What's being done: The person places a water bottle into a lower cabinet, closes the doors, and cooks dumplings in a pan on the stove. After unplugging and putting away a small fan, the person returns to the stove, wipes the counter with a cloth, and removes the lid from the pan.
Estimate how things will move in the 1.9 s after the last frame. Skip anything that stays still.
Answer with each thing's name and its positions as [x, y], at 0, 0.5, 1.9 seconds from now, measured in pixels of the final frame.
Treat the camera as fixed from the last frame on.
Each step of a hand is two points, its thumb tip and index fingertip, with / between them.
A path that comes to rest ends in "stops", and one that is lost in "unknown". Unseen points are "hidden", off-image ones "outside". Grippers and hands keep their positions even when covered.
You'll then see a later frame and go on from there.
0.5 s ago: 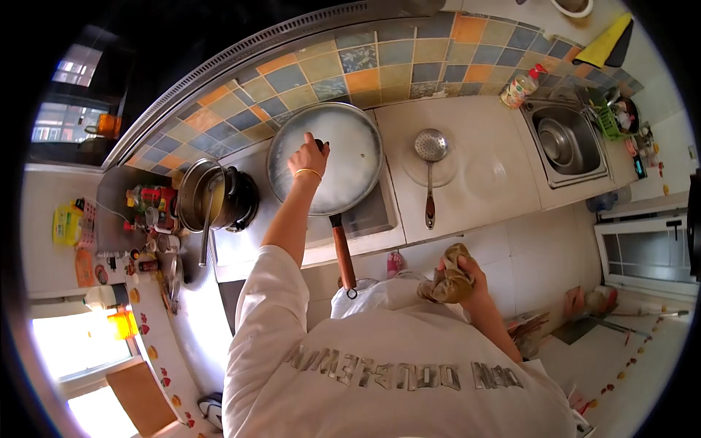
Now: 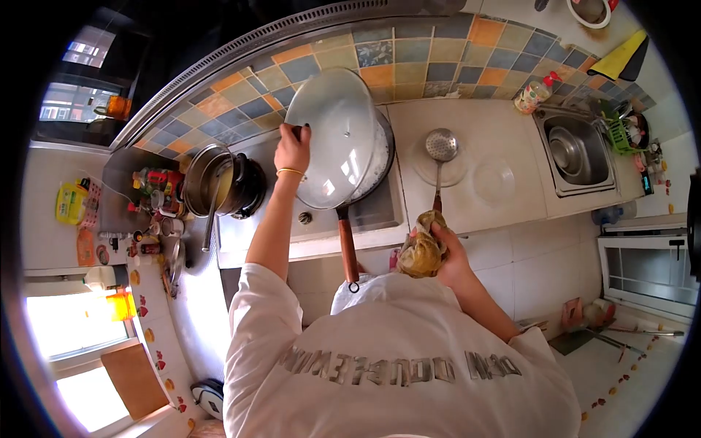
round glass pan lid: [329, 138] [259, 149] [198, 296]
crumpled yellow-brown cloth: [422, 247] [416, 257] [285, 289]
left hand: [307, 127]/[293, 131] [245, 154]/[253, 140] [185, 296]/[192, 284]
right hand: [438, 223]/[419, 225] [433, 234]/[414, 235] [300, 264]/[274, 265]

